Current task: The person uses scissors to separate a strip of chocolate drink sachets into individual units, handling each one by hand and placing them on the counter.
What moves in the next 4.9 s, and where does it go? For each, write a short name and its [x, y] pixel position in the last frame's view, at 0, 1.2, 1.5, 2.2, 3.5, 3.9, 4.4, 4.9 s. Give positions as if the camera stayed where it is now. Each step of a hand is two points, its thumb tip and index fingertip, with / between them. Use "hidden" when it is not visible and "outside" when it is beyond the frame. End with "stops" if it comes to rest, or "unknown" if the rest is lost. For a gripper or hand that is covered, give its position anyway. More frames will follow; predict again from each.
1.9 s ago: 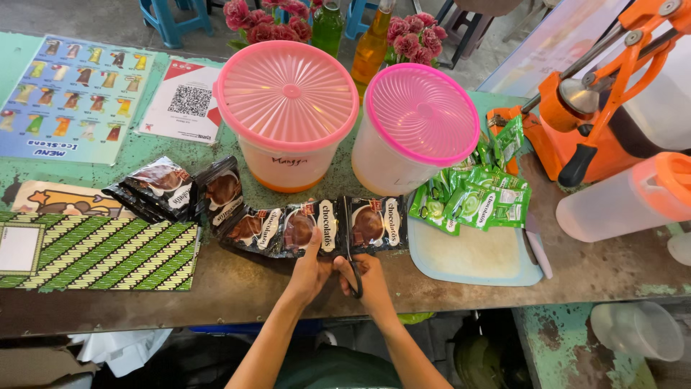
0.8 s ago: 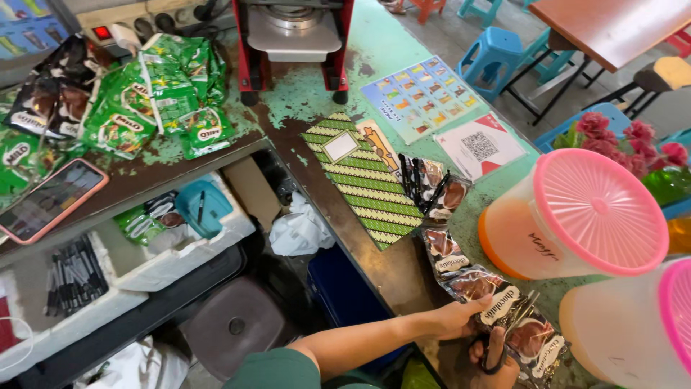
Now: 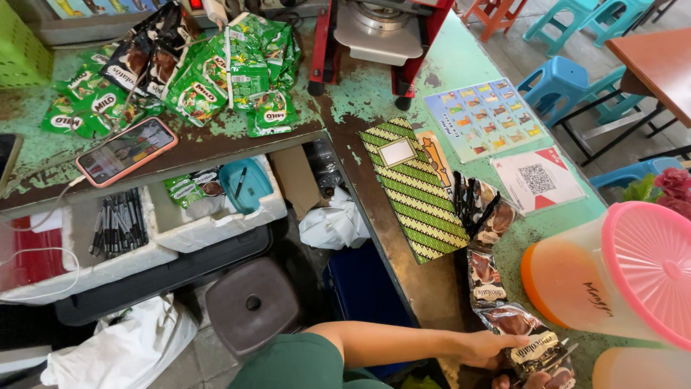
black-handled scissors: [546, 368] outside outside outside outside outside outside outside
strip of dark Chocolatos sachets: [485, 270] [495, 273] [493, 271] [512, 307] [533, 292] [533, 298] [544, 307] [548, 301]
single dark Chocolatos sachet: [561, 377] outside stops
single dark Chocolatos sachet: [524, 335] [524, 349] [523, 343] outside outside outside outside outside
single dark Chocolatos sachet: [486, 279] [497, 279] [496, 278] [514, 324] [538, 320] [538, 315] [552, 333] [553, 308]
left hand: [530, 340]/[540, 351] [523, 361]/[534, 351] [524, 355]/[533, 363] [531, 361]/[532, 344] [531, 339]/[545, 334] [543, 320]/[554, 327] [551, 374]/[553, 353] [577, 352]/[574, 324]
right hand: [527, 337]/[512, 337] [540, 372]/[530, 375] [538, 379]/[534, 382] outside outside outside outside outside

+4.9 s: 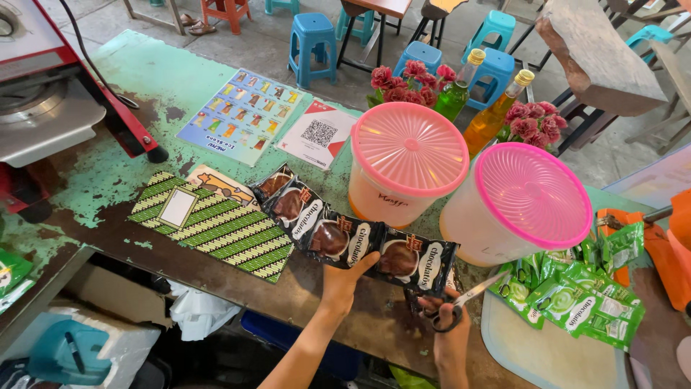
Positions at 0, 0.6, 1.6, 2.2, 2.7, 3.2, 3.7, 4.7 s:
black-handled scissors: [461, 301] [445, 306] [438, 310] [438, 299] [450, 300] [452, 287] [475, 309] [404, 315]
strip of dark Chocolatos sachets: [335, 238] [360, 237] [318, 217] [314, 230] [321, 235] [322, 237] [314, 232] [316, 226]
single dark Chocolatos sachet: [415, 261] [456, 273] [447, 283] [436, 269] [443, 271] [438, 262] [430, 256] [441, 250]
single dark Chocolatos sachet: [341, 240] [389, 254] [379, 253] [374, 261] [377, 265] [374, 254] [369, 252] [372, 246]
left hand: [374, 257]/[363, 237] [364, 260]/[367, 246] [239, 156]/[239, 156] [340, 275]/[375, 292] [369, 266]/[386, 257] [386, 267]/[390, 271] [379, 260]/[386, 258] [373, 249]/[395, 245]
right hand: [446, 303]/[442, 288] [444, 289]/[443, 283] [434, 293]/[439, 278] [427, 281]/[432, 267] [431, 285]/[436, 273] [426, 277]/[432, 273] [458, 310]/[459, 305] [393, 325]/[388, 320]

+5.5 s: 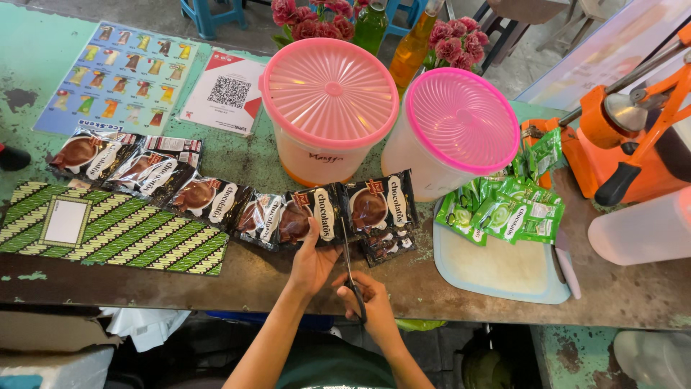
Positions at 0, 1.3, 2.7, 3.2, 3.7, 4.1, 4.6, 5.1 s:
black-handled scissors: [351, 276] [350, 270] [353, 259] [354, 258] [354, 257] [356, 254] [359, 249] [374, 245]
strip of dark Chocolatos sachets: [238, 209] [233, 209] [232, 213] [232, 212] [232, 213] [228, 211] [207, 202] [208, 199]
single dark Chocolatos sachet: [379, 205] [377, 210] [382, 225] [384, 226] [385, 225] [387, 227] [384, 219] [384, 219]
single dark Chocolatos sachet: [308, 216] [310, 222] [316, 231] [317, 232] [317, 231] [319, 230] [321, 230] [326, 234]
left hand: [310, 221]/[333, 210] [313, 228]/[337, 220] [319, 236]/[347, 243] [321, 238]/[350, 251] [321, 236]/[350, 247] [324, 236]/[352, 249] [326, 233]/[354, 241] [330, 239]/[351, 241]
right hand: [338, 290]/[336, 285] [338, 278]/[338, 280] [341, 260]/[344, 276] [342, 258]/[349, 281] [340, 260]/[348, 280] [346, 255]/[348, 270] [346, 252]/[349, 272] [358, 253]/[355, 253]

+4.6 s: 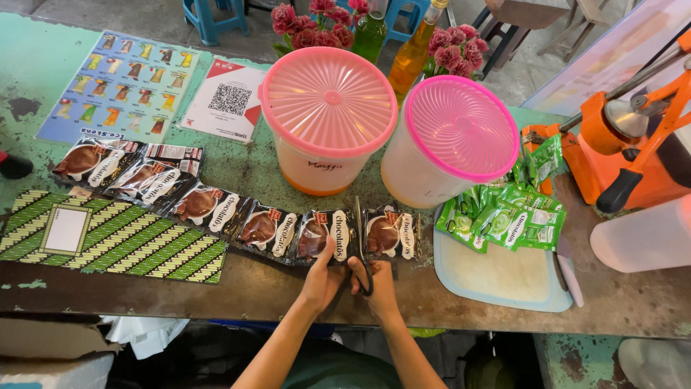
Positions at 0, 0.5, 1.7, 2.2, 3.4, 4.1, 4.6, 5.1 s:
black-handled scissors: [362, 255] [377, 251] [403, 230] [411, 274] [358, 280] [358, 280] [360, 279] [361, 269]
strip of dark Chocolatos sachets: [211, 209] [212, 206] [228, 208] [253, 207] [262, 204] [263, 207] [265, 210] [267, 211]
single dark Chocolatos sachet: [324, 236] [329, 240] [354, 248] [383, 228] [388, 215] stops
left hand: [329, 239]/[357, 246] [333, 245]/[354, 247] [285, 235]/[300, 228] [315, 224]/[331, 219] [323, 214]/[350, 208] [323, 218]/[349, 210] stops
right hand: [349, 258]/[352, 278] [360, 259]/[358, 259] [388, 237]/[390, 236] [408, 270]/[399, 259] [345, 281]/[344, 283] [342, 282]/[346, 285] [343, 280]/[348, 283] [345, 271]/[348, 276]

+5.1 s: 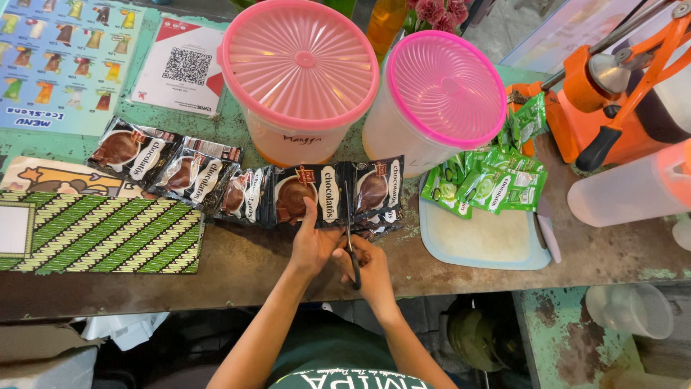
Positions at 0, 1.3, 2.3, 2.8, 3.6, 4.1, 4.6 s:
black-handled scissors: [351, 247] [356, 231] [357, 227] [357, 231] [371, 225] [413, 225] [430, 230]
strip of dark Chocolatos sachets: [244, 192] [248, 197] [249, 197] [237, 194] [238, 187] [261, 188] [285, 177]
single dark Chocolatos sachet: [378, 187] [383, 196] [383, 200] [378, 210] stops
left hand: [306, 200]/[338, 189] [313, 208]/[350, 215] [314, 207]/[345, 207] [317, 212]/[350, 216] [311, 219]/[337, 215] [210, 193]/[246, 169] [160, 138]/[170, 128]
right hand: [334, 251]/[337, 254] [343, 235]/[345, 246] [348, 229]/[350, 252] [344, 234]/[350, 252] [354, 230]/[353, 229] [399, 228]/[393, 226] [416, 232]/[410, 229]

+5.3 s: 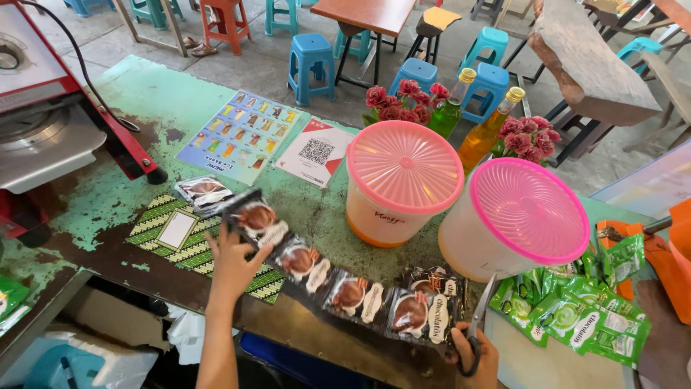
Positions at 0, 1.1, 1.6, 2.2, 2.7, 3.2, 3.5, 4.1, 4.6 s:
black-handled scissors: [474, 330] [483, 314] [476, 302] [455, 344] [383, 387] [392, 373] [393, 357] stops
strip of dark Chocolatos sachets: [308, 267] [319, 260] [313, 257] [303, 249] [292, 252] stops
left hand: [272, 244]/[255, 245] [390, 290]/[402, 290] [387, 287]/[397, 284] [382, 286]/[399, 283] [379, 294]/[395, 294] [385, 296]/[398, 293] [384, 296]/[398, 294] [384, 296]/[400, 295] [387, 299]/[406, 302]
right hand: [456, 333]/[454, 330] [467, 319]/[467, 314] [459, 303]/[459, 303] [443, 341]/[442, 333] outside [378, 375]/[376, 381] [382, 360]/[380, 365] [379, 355]/[378, 360] [383, 357]/[384, 364]

